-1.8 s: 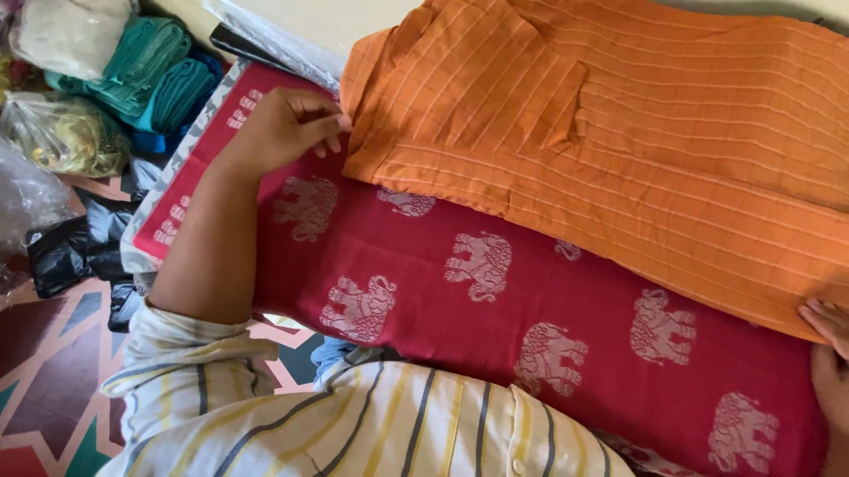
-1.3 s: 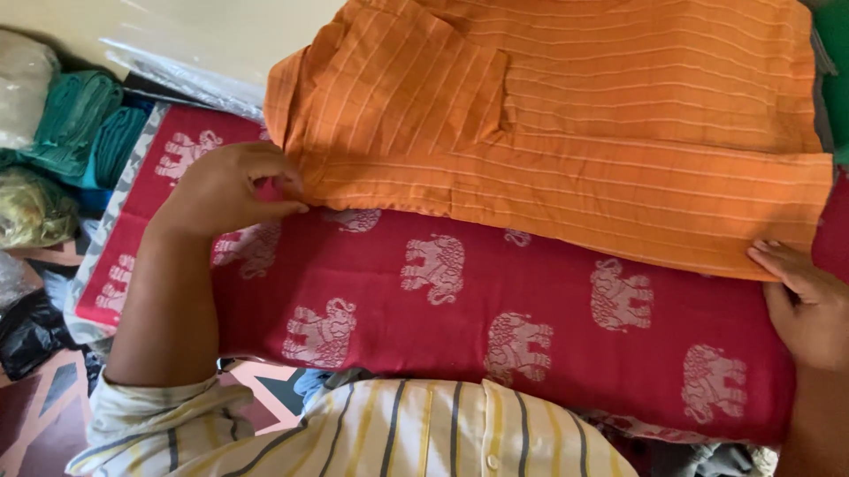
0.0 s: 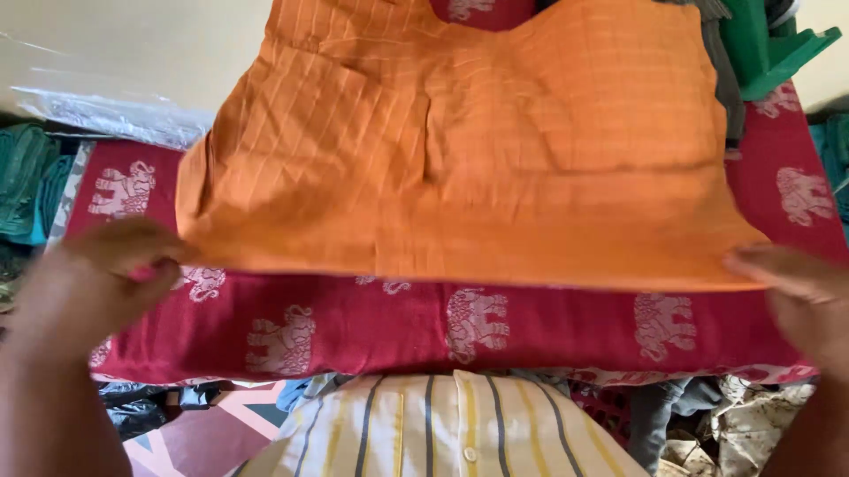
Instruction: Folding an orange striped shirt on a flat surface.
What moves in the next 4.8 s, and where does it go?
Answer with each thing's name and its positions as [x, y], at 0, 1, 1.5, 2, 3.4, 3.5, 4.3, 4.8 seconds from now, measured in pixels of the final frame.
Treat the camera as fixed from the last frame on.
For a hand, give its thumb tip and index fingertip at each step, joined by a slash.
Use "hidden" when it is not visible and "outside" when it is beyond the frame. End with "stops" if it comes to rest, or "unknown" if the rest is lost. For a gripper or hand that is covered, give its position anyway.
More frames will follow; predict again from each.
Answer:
orange striped shirt: [471, 146] [484, 186] [473, 193] [464, 165] stops
left hand: [161, 265]/[178, 256] [160, 224]/[159, 205] [191, 206]/[176, 198] [292, 256]/[273, 193] [308, 267]/[303, 195] [290, 255]/[277, 183] [285, 245]/[244, 172] [313, 250]/[257, 173]
right hand: [813, 278]/[778, 247] [727, 235]/[741, 213] unknown

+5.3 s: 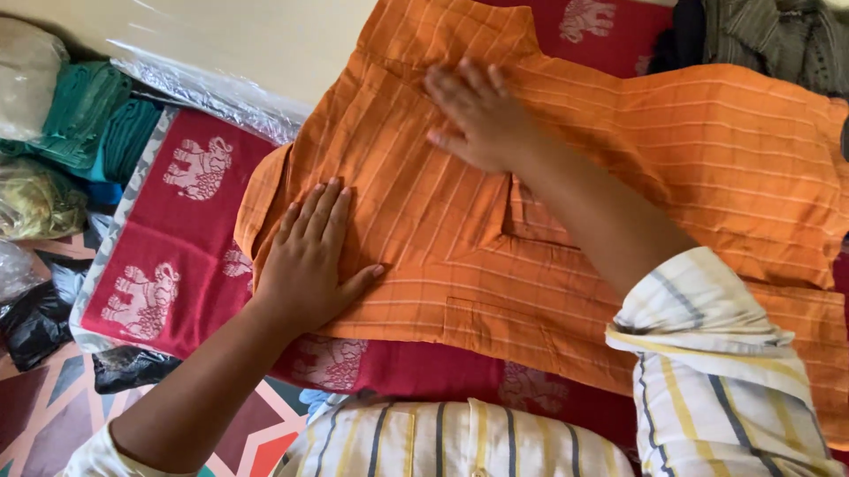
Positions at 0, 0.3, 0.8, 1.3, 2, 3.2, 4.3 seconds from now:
orange striped shirt: [557, 212] [557, 212] [557, 212] [557, 212] [557, 212] [550, 236] [541, 243]
left hand: [381, 267]/[344, 188] [381, 278]/[347, 199] [381, 273]/[348, 190] [382, 272]/[352, 190] [391, 259]/[391, 176] [332, 175]/[345, 198] [283, 169]/[278, 177]
right hand: [432, 137]/[431, 76] [346, 206]/[318, 149] [448, 102]/[449, 36] [424, 213]/[410, 147] [420, 235]/[415, 166] [475, 165]/[487, 140] [416, 369]/[394, 311]

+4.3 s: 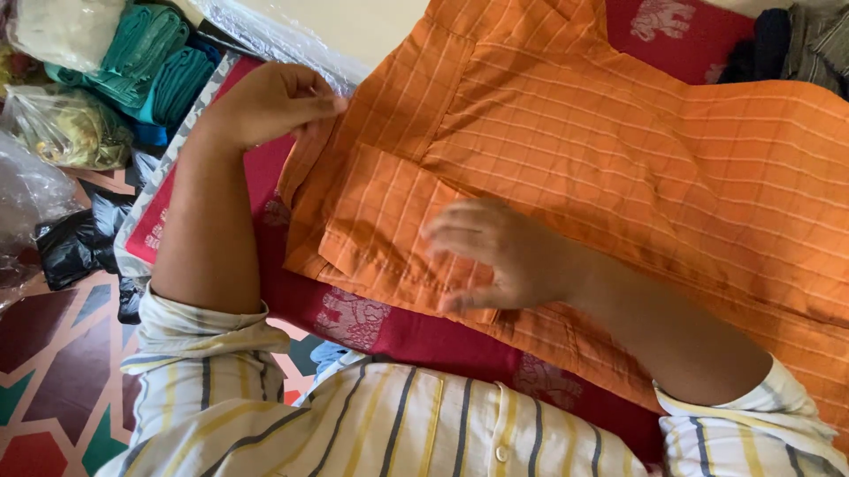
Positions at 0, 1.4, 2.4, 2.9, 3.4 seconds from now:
left hand: [339, 106]/[333, 115] [324, 142]/[339, 145] [458, 259]/[494, 196] [459, 276]/[496, 201] [467, 22]/outside
right hand: [445, 310]/[429, 256] [435, 267]/[418, 212] [595, 298]/[617, 230] [796, 368]/[838, 311] outside

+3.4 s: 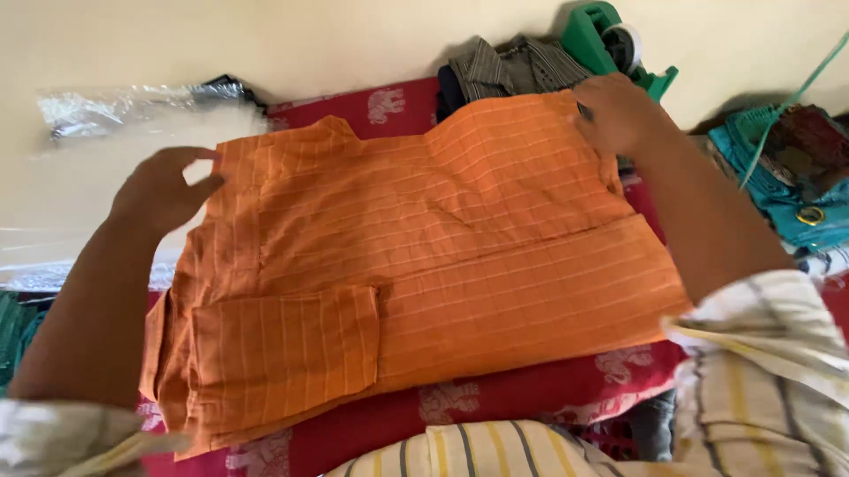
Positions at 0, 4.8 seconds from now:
orange striped shirt: [411, 258] [400, 286]
left hand: [217, 182]/[211, 160] [224, 269]/[219, 234]

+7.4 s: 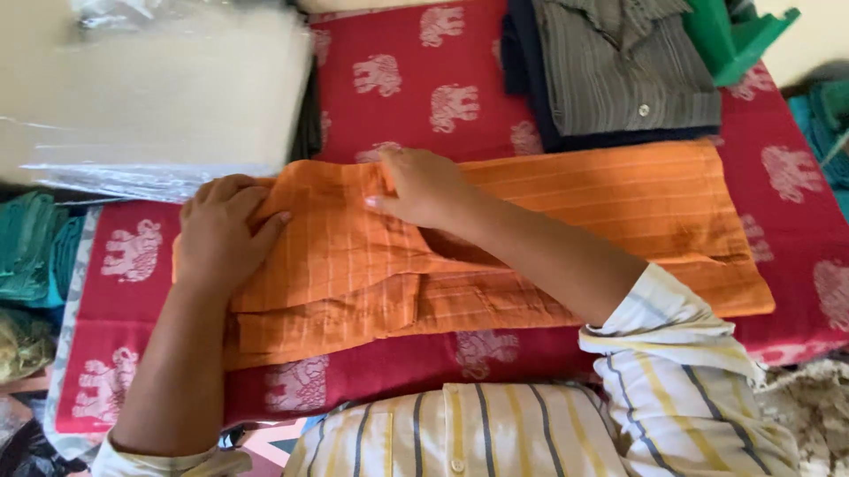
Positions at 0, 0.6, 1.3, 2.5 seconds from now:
orange striped shirt: [471, 252] [448, 238] [451, 240] [470, 242]
left hand: [282, 217]/[265, 194] [229, 341]/[202, 321] [254, 239]/[249, 199] [360, 310]/[358, 227]
right hand: [374, 204]/[389, 160] [410, 312]/[371, 319] [409, 243]/[383, 197] [410, 295]/[373, 215]

